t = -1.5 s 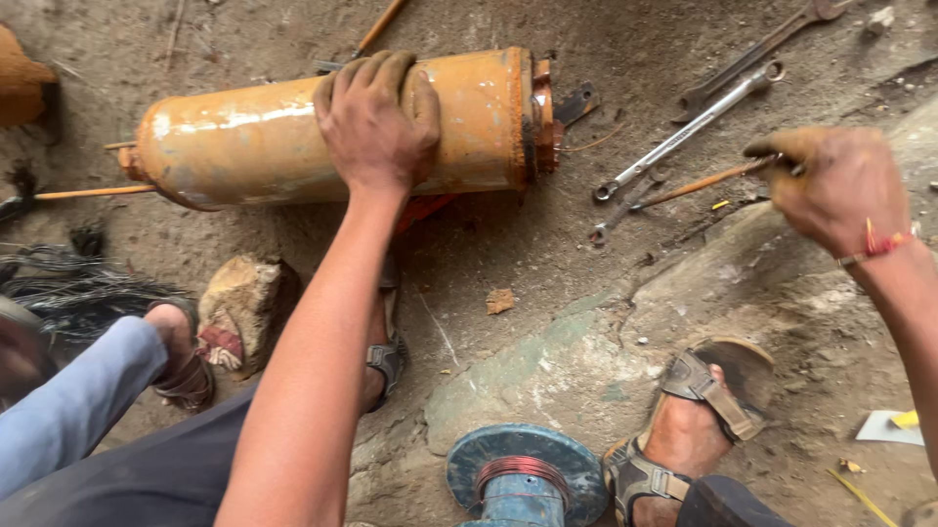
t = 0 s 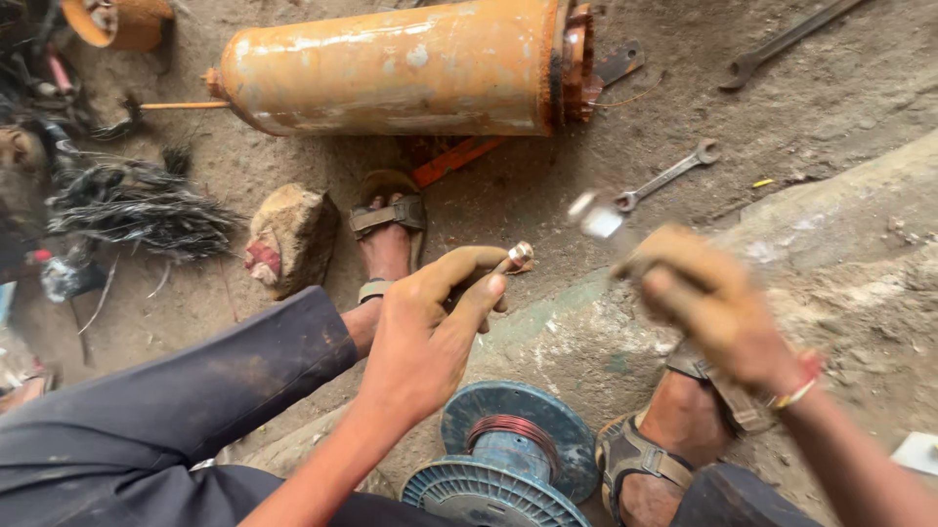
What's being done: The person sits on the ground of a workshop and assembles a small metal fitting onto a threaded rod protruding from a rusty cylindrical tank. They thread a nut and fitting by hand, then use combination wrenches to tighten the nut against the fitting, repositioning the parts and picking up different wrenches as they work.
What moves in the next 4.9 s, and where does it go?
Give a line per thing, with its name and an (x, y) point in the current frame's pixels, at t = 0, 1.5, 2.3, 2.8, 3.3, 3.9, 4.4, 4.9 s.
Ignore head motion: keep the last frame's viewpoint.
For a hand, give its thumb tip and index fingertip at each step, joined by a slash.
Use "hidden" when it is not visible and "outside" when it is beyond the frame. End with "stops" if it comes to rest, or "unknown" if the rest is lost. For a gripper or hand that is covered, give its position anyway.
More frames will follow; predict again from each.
rusty threaded rod with nuts: (506, 263) (583, 245) (572, 234) (579, 238) (572, 238) (577, 239) (581, 233) (581, 240)
long chrome ring spanner: (627, 246) (641, 291) (819, 266) (686, 250) (647, 282) (613, 259) (620, 248) (624, 244)
left hand: (501, 280)/(510, 262) (568, 255)/(572, 247) (562, 241)/(571, 236) (573, 248)/(576, 239) (569, 246)/(570, 232) (572, 242)/(575, 230) (577, 235)/(580, 223) (576, 247)/(581, 238)
right hand: (646, 276)/(626, 283) (656, 310)/(607, 302) (828, 213)/(813, 167) (700, 248)/(689, 255) (632, 265)/(611, 266) (620, 283)/(602, 256) (628, 272)/(609, 247) (630, 271)/(613, 239)

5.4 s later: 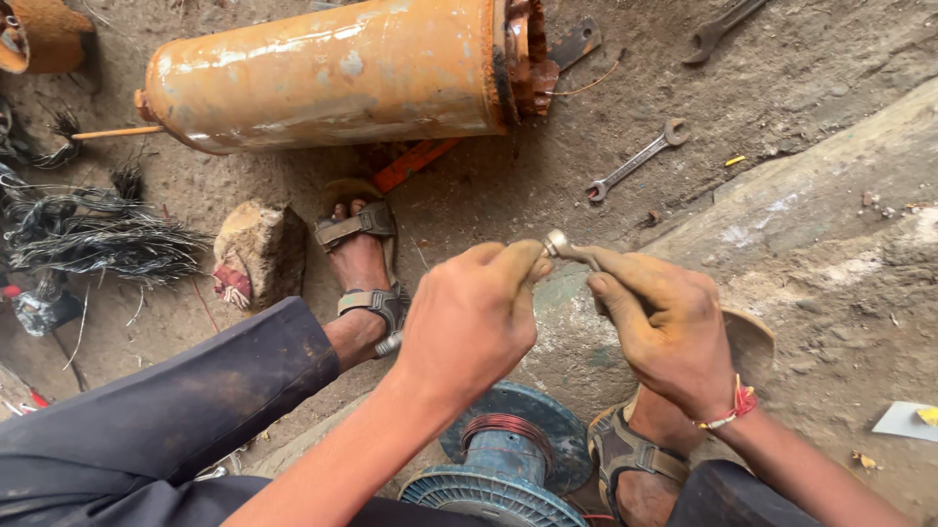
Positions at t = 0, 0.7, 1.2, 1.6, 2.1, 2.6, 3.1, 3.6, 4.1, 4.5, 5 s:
rusty threaded rod with nuts: (545, 250) (536, 246) (527, 236) (539, 228) (554, 236) (553, 242) (544, 225) (551, 223) (533, 246) (549, 242) (551, 243)
long chrome ring spanner: (589, 261) (775, 67) stops
small open-ended wrench: (638, 160) (626, 170) (668, 187) (597, 238) (587, 256) (590, 262) (586, 257) (583, 254) (582, 256) (590, 263) (591, 262)
left hand: (539, 270)/(542, 257) (533, 257)/(532, 248) (524, 247)/(524, 238) (534, 241)/(533, 228) (553, 248)/(555, 230) (551, 247)/(551, 249) (545, 232)/(543, 239) (549, 230)/(547, 235) (564, 233)/(559, 227) (585, 238)/(568, 218) (585, 240)/(571, 224)
right hand: (605, 280)/(585, 248) (684, 166)/(659, 140) (669, 191)/(671, 184) (599, 247)/(597, 230) (594, 269)/(578, 231) (584, 272)/(585, 237) (598, 272)/(592, 254) (590, 270)/(586, 250) stops

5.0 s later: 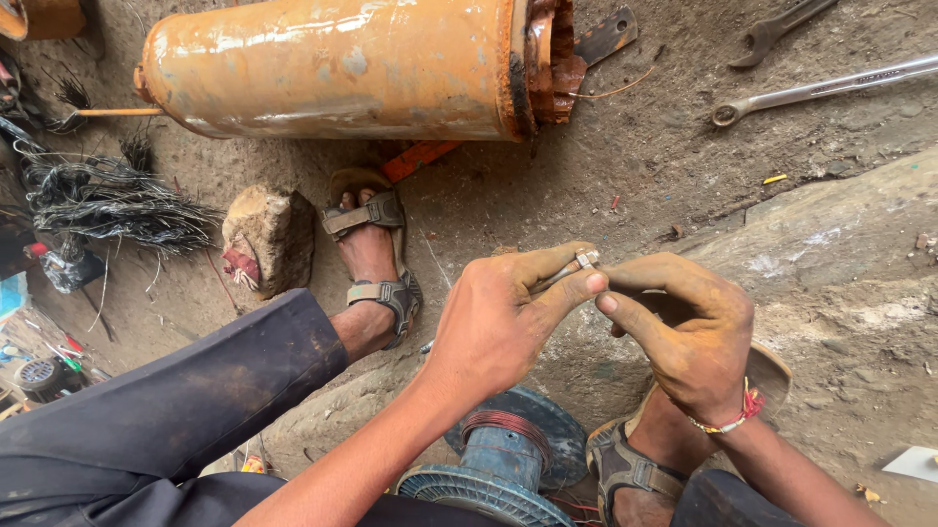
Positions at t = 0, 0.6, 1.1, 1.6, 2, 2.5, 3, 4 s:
rusty threaded rod with nuts: (560, 274) (561, 272) (563, 271) (425, 317) (424, 316) (424, 321) (422, 321) (543, 236)
long chrome ring spanner: (838, 85) (838, 85) (838, 85) (838, 85) (838, 85) (838, 85) (838, 85) (666, 197)
small open-ended wrench: (602, 290) (604, 291) (604, 288) (604, 295) (613, 319) (610, 326) (606, 316) (594, 282)
left hand: (596, 279)/(584, 252) (596, 283)/(587, 251) (599, 282)/(588, 239) (613, 305)/(572, 249) (609, 298)/(579, 247) (603, 293)/(583, 238) (602, 287)/(581, 242) (581, 251)/(562, 203)
right hand: (605, 297)/(604, 276) (606, 296)/(606, 275) (605, 295)/(607, 275) (608, 312)/(610, 299) (615, 320)/(612, 296) (605, 317)/(608, 297) (694, 233)/(699, 208) (651, 195)/(649, 168)

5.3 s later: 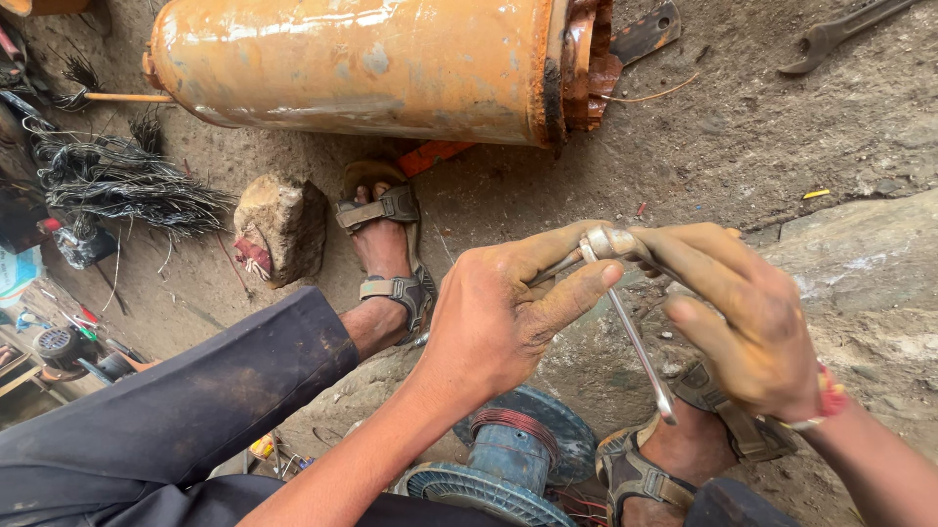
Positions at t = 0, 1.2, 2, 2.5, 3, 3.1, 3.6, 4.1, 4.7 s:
rusty threaded rod with nuts: (560, 265) (559, 262) (536, 230) (473, 270) outside outside outside (371, 492) (343, 500)
long chrome ring spanner: (652, 261) (617, 245) (609, 216) (664, 328) outside outside outside outside outside
small open-ended wrench: (629, 329) (614, 303) (610, 279) (644, 341) outside hidden outside outside outside
left hand: (614, 277)/(608, 233) (614, 285)/(596, 229) (584, 275)/(537, 186) (634, 452)/(596, 253) outside outside outside outside outside
right hand: (660, 309)/(649, 230) (608, 321)/(607, 242) (588, 300)/(595, 230) (582, 372)/(602, 262) outside outside outside outside outside

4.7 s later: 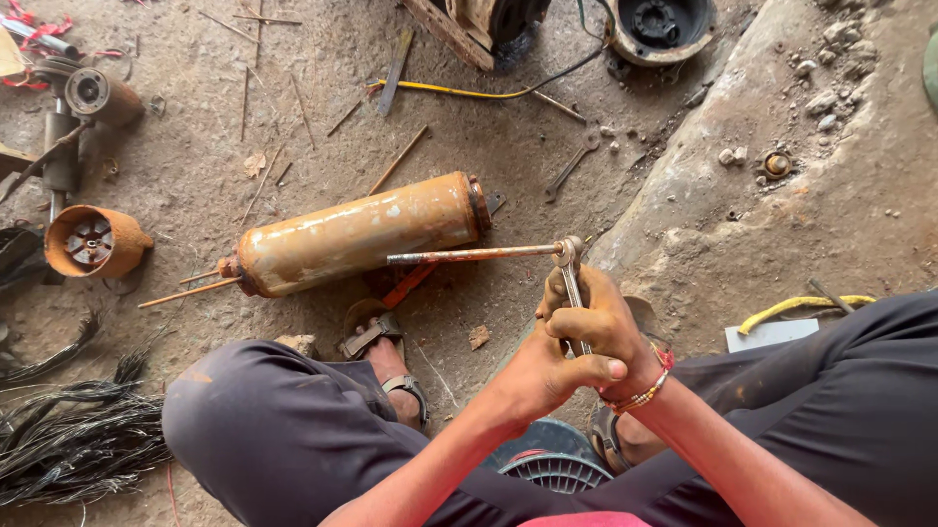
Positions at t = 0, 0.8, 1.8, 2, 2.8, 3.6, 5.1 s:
rusty threaded rod with nuts: (481, 255) (494, 209) (470, 226) (447, 213) (449, 224) (456, 223) (436, 188)
long chrome ring spanner: (577, 300) (589, 270) (586, 233) (552, 201) (565, 224) (579, 250) (562, 238)
small open-ended wrench: (572, 303) (583, 278) (522, 251) (492, 235) (503, 235) (502, 238) (498, 229)
left hand: (618, 372)/(601, 309) (617, 339)/(596, 276) (530, 206)/(576, 212) (505, 180)/(536, 186) (568, 218)/(561, 206) (569, 233)/(561, 234) (561, 212)/(570, 210)
right hand: (546, 354)/(565, 336) (559, 281)/(567, 263) (565, 213)/(567, 188) (581, 216)/(614, 173) (526, 331)/(597, 219) (508, 345)/(592, 258) (548, 256)/(554, 249)

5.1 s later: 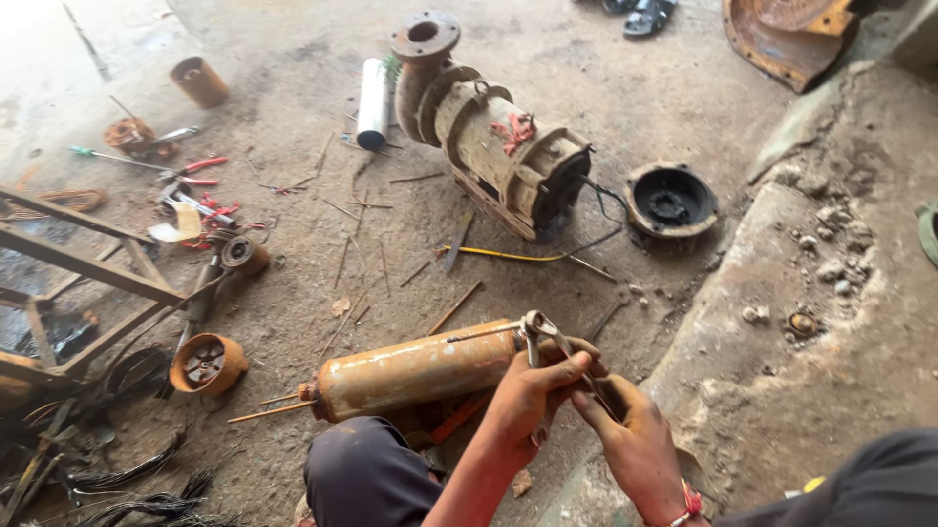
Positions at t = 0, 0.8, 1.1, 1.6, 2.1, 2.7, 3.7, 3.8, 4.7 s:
rusty threaded rod with nuts: (487, 332) (481, 341) (488, 337) (501, 342) (516, 346) (537, 364) (546, 374) (544, 363) (531, 354)
long chrome ring spanner: (589, 378) (585, 380) (586, 378) (591, 382) (609, 381) (596, 348) (582, 365) (578, 370) (517, 392)
small open-ended wrench: (533, 366) (535, 373) (537, 374) (538, 375) (539, 377) (554, 406) (512, 365) (521, 367) (511, 354)
left hand: (582, 355)/(590, 354) (581, 368)/(593, 365) (574, 366)/(593, 362) (571, 368)/(593, 365) (576, 371)/(597, 367) (595, 402)/(618, 412) (512, 368)/(514, 358) (523, 374)/(528, 361) (528, 349)/(533, 356)
right hand: (577, 392)/(584, 387) (580, 391)/(582, 379) (580, 393)/(582, 389) (584, 398)/(584, 386) (599, 394)/(597, 391) (571, 371)/(557, 351) (551, 378)/(541, 374) (549, 382)/(539, 381) (541, 394)/(541, 371)

